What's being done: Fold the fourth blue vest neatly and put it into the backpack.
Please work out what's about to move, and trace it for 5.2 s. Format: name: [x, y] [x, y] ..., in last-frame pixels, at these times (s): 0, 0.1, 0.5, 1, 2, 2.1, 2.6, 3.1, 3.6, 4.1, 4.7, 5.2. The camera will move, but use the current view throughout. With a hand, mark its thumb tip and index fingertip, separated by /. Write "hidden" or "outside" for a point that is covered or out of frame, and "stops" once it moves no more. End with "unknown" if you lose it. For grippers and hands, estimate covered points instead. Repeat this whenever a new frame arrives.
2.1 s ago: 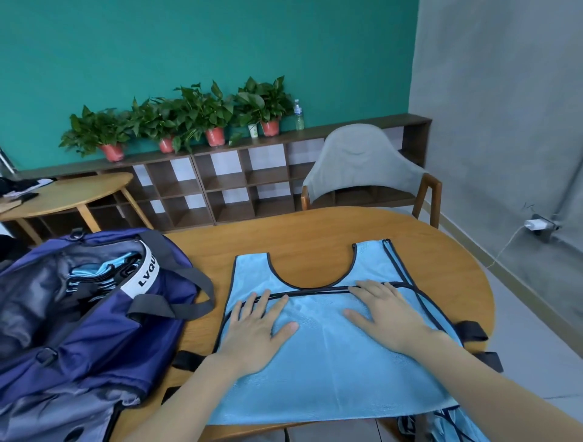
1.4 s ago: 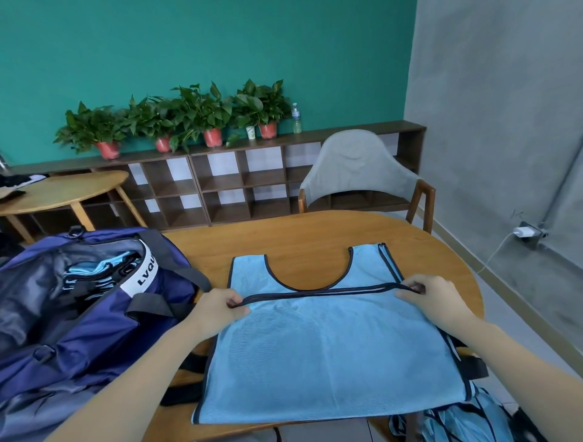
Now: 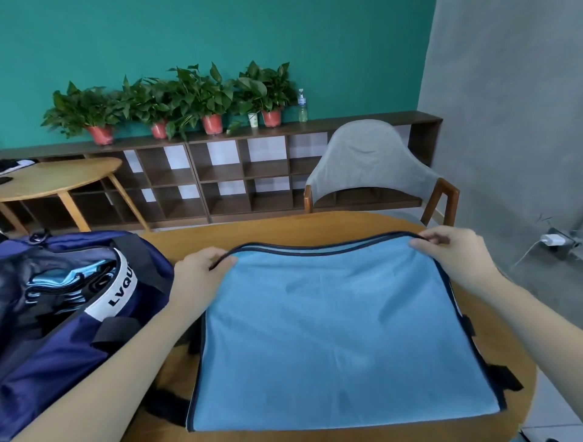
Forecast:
light blue vest with black trim: [335, 333] [330, 327] [323, 335] [342, 320] [333, 317] [330, 319] [341, 342] [347, 350] [348, 351] [350, 361] [346, 353] [361, 396]
left hand: [232, 254]/[232, 259] [236, 251]/[231, 251] [297, 328]/[289, 305] [295, 306]/[282, 278] [313, 301]/[305, 283] [318, 330]/[313, 317] outside/[292, 407] outside outside/[318, 435] outside outside/[288, 412] outside
right hand: [410, 240]/[416, 240] [400, 234]/[407, 233] [347, 327]/[350, 297] [369, 328]/[402, 311] [350, 314]/[363, 286] [372, 326]/[375, 305] [442, 436]/[424, 389] [340, 422]/[322, 389] [338, 421]/[319, 384] [341, 423]/[321, 386] outside/[434, 390] outside

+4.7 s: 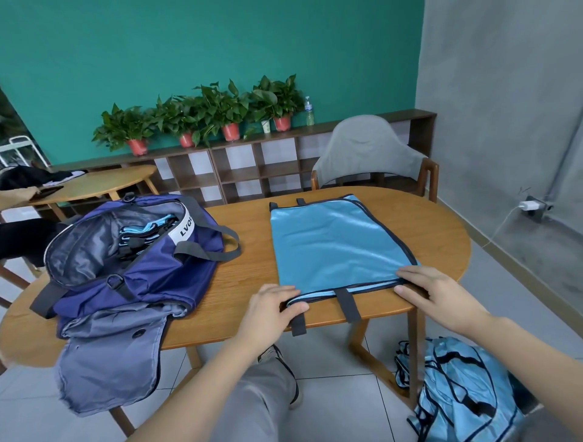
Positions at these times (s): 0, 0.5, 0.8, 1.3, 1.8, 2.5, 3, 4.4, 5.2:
light blue vest with black trim: [335, 248] [343, 263] [357, 281] [352, 281] [351, 273] [346, 278] [340, 272] [342, 249] [346, 274]
left hand: [308, 305]/[300, 289] [304, 324]/[302, 318] [293, 274]/[290, 279] [294, 252]/[294, 254] [288, 237]/[289, 234] [294, 238]/[281, 232] [295, 223]/[285, 216] [317, 257]/[317, 244] [335, 320]/[333, 312]
right hand: [399, 289]/[396, 273] [413, 311]/[411, 303] [408, 281]/[411, 282] [378, 247]/[379, 246] [368, 228]/[371, 227] [351, 234]/[356, 231] [322, 232]/[325, 228] [360, 246]/[361, 245] [400, 320]/[386, 307]

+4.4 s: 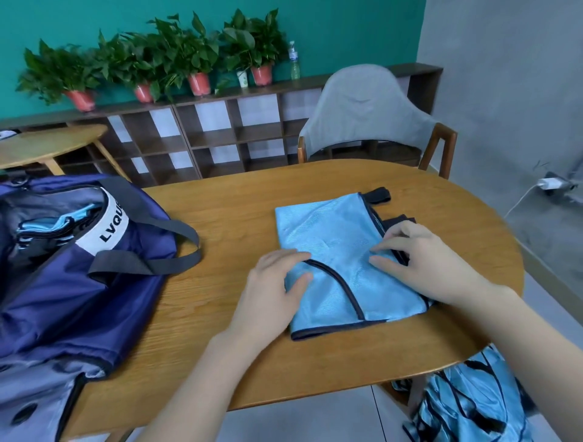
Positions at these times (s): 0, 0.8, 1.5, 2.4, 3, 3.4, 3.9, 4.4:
light blue vest with black trim: [344, 262] [355, 313] [363, 289] [348, 276] [324, 273] [324, 273] [330, 305] [339, 335]
left hand: [308, 274]/[309, 254] [340, 396]/[336, 380] [305, 262]/[306, 258] [296, 257]/[309, 254] [305, 308]/[304, 295] [330, 329]/[314, 299] [338, 394]/[319, 339] [301, 360]/[298, 351]
right hand: [373, 261]/[370, 253] [434, 382]/[416, 366] [405, 250]/[403, 240] [362, 226]/[369, 219] [358, 281]/[351, 269] [357, 304]/[356, 298] [382, 347]/[375, 332] [396, 349]/[397, 355]

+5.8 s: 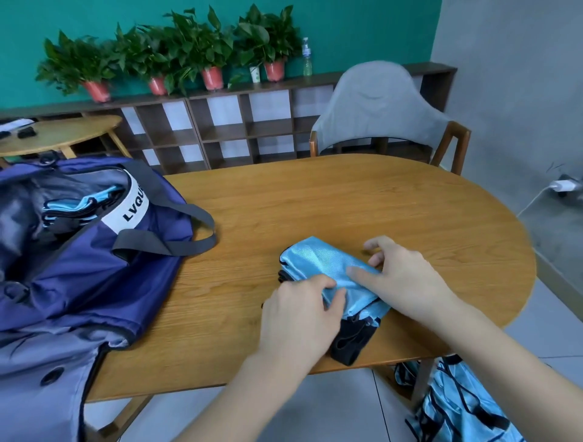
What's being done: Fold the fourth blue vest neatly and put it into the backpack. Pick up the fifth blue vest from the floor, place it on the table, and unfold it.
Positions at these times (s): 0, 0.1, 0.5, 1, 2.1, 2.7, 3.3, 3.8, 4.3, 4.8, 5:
light blue vest with black trim: [335, 284] [335, 287] [337, 279] [317, 266] outside [66, 252] [62, 253] [33, 257] [33, 257] hidden hidden
left hand: [346, 289]/[336, 284] [352, 301]/[335, 291] [316, 261]/[316, 244] [289, 258]/[306, 254] outside [43, 266]/[42, 253] [32, 267]/[32, 250] [64, 242]/[71, 228] [451, 315]/[445, 292] [575, 422]/[557, 398] [546, 395]/[529, 376]
right hand: [347, 266]/[363, 247] [349, 276]/[364, 249] [356, 268]/[355, 238] [346, 257]/[347, 253] [35, 198]/[19, 199] [97, 252]/[91, 250] [77, 254]/[101, 250] [120, 237]/[125, 242] [465, 324]/[472, 333] outside [576, 432]/[580, 441]

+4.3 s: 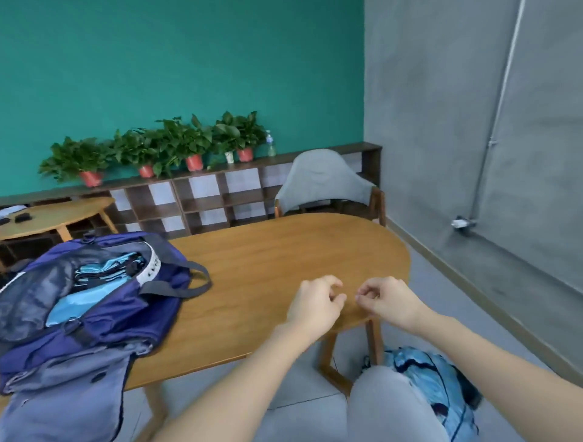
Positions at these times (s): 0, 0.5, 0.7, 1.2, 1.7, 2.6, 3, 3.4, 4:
light blue vest with black trim: hidden [443, 394] [443, 394] [432, 386] [438, 382] [486, 351] [523, 295] [456, 177] [287, 159]
left hand: [344, 292]/[344, 283] [449, 367]/[442, 357] [445, 363]/[437, 355] [431, 378]/[424, 368] [440, 369]/[444, 356] [483, 296]/[477, 293] [457, 209]/[456, 220] outside [207, 22]/[205, 18]
right hand: [355, 298]/[359, 303] [478, 381]/[483, 388] [469, 387]/[470, 392] [445, 390]/[454, 395] [446, 379]/[450, 379] [496, 271]/[490, 271] [536, 168]/[530, 168] [514, 35]/[503, 19] [350, 51]/[357, 51]

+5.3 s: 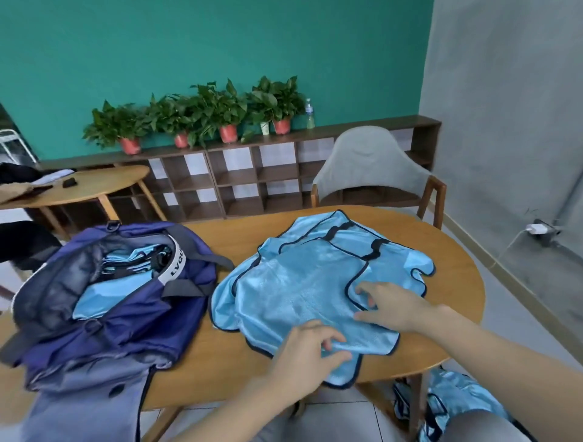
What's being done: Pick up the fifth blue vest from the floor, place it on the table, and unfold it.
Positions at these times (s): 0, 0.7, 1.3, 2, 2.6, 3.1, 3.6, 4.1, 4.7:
light blue vest with black trim: [319, 287] [323, 281] [329, 217] [340, 252] [324, 251] [319, 250] [309, 246] [297, 186] [301, 145]
left hand: [351, 355]/[345, 342] [295, 293]/[291, 293] [255, 120]/[249, 131] [297, 253]/[291, 261] [331, 289]/[330, 269] [325, 268]/[326, 268] [296, 209]/[294, 212] outside/[217, 29] outside
right hand: [353, 315]/[356, 292] [404, 277]/[383, 271] [399, 156]/[398, 160] [344, 310]/[346, 303] [342, 285]/[339, 270] [329, 276]/[329, 277] [326, 211]/[325, 209] [360, 106]/[399, 95] outside

